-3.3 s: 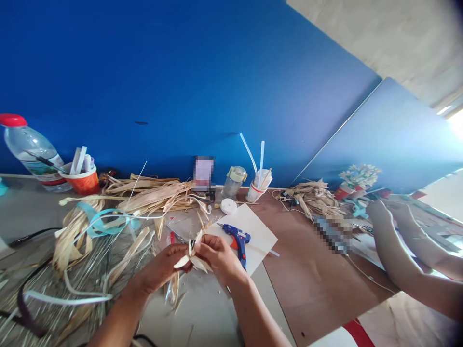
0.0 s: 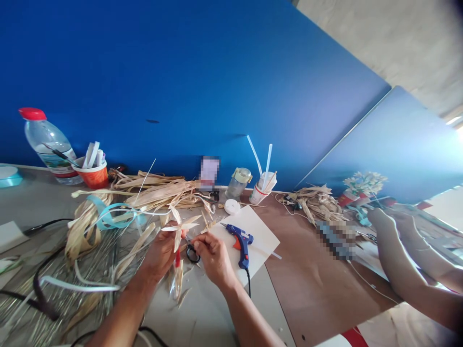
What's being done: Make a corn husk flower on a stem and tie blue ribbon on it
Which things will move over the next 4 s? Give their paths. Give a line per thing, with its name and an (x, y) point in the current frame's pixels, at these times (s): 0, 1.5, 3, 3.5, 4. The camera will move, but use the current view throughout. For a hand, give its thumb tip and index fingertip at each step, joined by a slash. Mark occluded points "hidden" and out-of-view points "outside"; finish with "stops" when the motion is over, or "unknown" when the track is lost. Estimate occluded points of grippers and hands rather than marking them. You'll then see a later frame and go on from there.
corn husk flower: hidden (200, 226) (212, 216) (214, 216) (197, 225)
right hand: (196, 243)/(190, 246) (201, 239)/(200, 246) (208, 231)/(209, 238) (212, 230)/(211, 235) (194, 241)/(194, 245)

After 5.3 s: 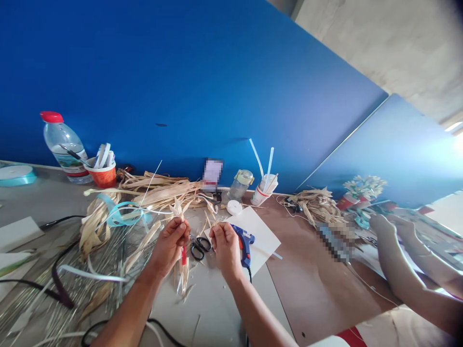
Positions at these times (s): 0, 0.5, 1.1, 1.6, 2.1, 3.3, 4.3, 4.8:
corn husk flower: (179, 213) (172, 212) (177, 247) (182, 246) (184, 249) (174, 228) (194, 230) (205, 238)
light blue ribbon strip: (123, 214) (123, 214) (123, 214) (123, 214) (113, 213) (341, 160) (211, 293) (206, 284)
left hand: (189, 224)/(184, 225) (181, 223)/(178, 224) (182, 253)/(181, 261) (183, 253)/(186, 259) (187, 254)/(185, 260) (179, 241)/(179, 246) (199, 240)/(199, 243) (206, 248)/(210, 244)
right hand: (216, 225)/(213, 235) (194, 206)/(195, 207) (124, 211)/(117, 198) (132, 183)/(130, 183) (128, 210)/(118, 205) (361, 133)/(348, 137) (230, 222)/(224, 219) (201, 237)/(197, 228)

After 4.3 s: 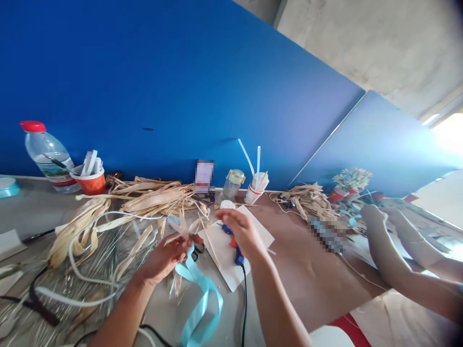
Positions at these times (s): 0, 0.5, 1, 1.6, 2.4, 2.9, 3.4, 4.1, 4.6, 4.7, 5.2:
corn husk flower: (185, 232) (197, 239) (193, 233) (191, 226) (197, 230) (196, 228) (197, 226) (194, 223) (186, 217) (180, 218) (180, 216)
light blue ribbon strip: (203, 294) (199, 285) (199, 283) (197, 283) (197, 282) (196, 284) (196, 284) (195, 283) (194, 280) (193, 281) (203, 289)
left hand: (190, 242)/(191, 245) (199, 250)/(203, 245) unknown
right hand: (221, 222)/(214, 219) (193, 239)/(189, 230) (211, 222)/(213, 222) (198, 232)/(203, 243) (199, 241)/(207, 248) (199, 239)/(200, 249) (195, 233)/(196, 242) (198, 228)/(198, 236) (191, 233)/(189, 243) (191, 235)/(190, 242) (209, 252)/(203, 237)

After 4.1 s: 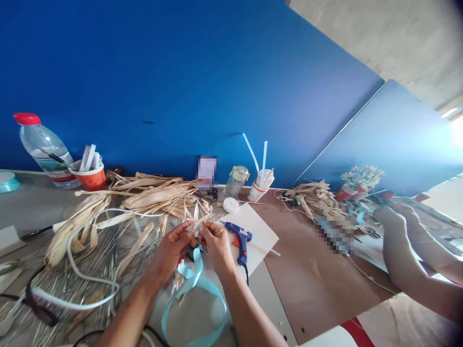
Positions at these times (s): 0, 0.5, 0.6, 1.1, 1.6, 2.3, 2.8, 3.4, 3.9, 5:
corn husk flower: (195, 221) (186, 215) (180, 216) (180, 213) (185, 215) (186, 216) (189, 217) (192, 218) (192, 218) (188, 217)
light blue ribbon strip: (195, 284) (195, 282) (194, 282) (204, 290) (200, 288) (204, 291) stops
left hand: (195, 232)/(195, 223) (189, 229)/(185, 226) (182, 225)/(178, 224) (185, 225)/(183, 228) (191, 229)/(188, 227) (190, 228)/(189, 228) (191, 229)/(192, 228) (194, 232)/(195, 227) (196, 232)/(193, 236) (193, 230)/(192, 234)
right hand: (199, 227)/(199, 235) (192, 232)/(189, 242) (192, 233)/(191, 241) (211, 252)/(204, 236) (191, 238)/(188, 232) (193, 234)/(189, 231) (200, 229)/(198, 232) (200, 229)/(200, 235) (197, 231)/(200, 239) (208, 219)/(208, 235)

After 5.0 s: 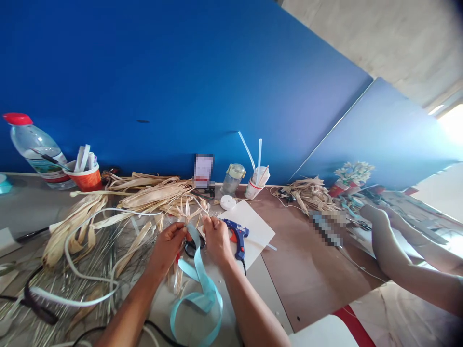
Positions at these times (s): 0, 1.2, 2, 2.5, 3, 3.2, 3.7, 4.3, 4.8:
left hand: (190, 228)/(190, 232) (188, 226)/(188, 230) (192, 231)/(193, 226) (194, 232)/(193, 226) (192, 229)/(192, 226) (188, 225)/(187, 223) (185, 223)/(184, 220) (185, 224)/(186, 220) (182, 227)/(188, 222)
right hand: (205, 216)/(206, 232) (192, 225)/(192, 227) (197, 225)/(193, 230) (198, 228)/(192, 233) (196, 230)/(190, 235) (196, 229)/(199, 238) (193, 225)/(188, 224) (187, 225)/(184, 229) (189, 225)/(188, 232)

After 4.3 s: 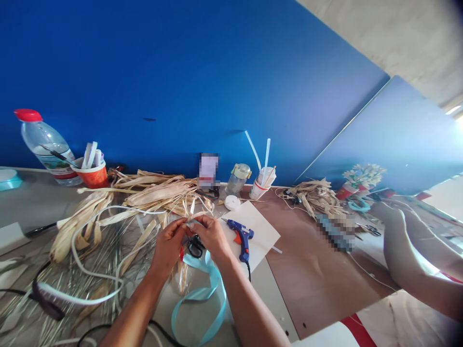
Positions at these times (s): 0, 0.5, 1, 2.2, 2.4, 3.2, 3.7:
right hand: (192, 224)/(189, 229) (194, 225)/(193, 232) (193, 223)/(190, 228) (194, 231)/(193, 238) (195, 232)/(196, 239) (243, 243)/(249, 244) (246, 237)/(248, 241)

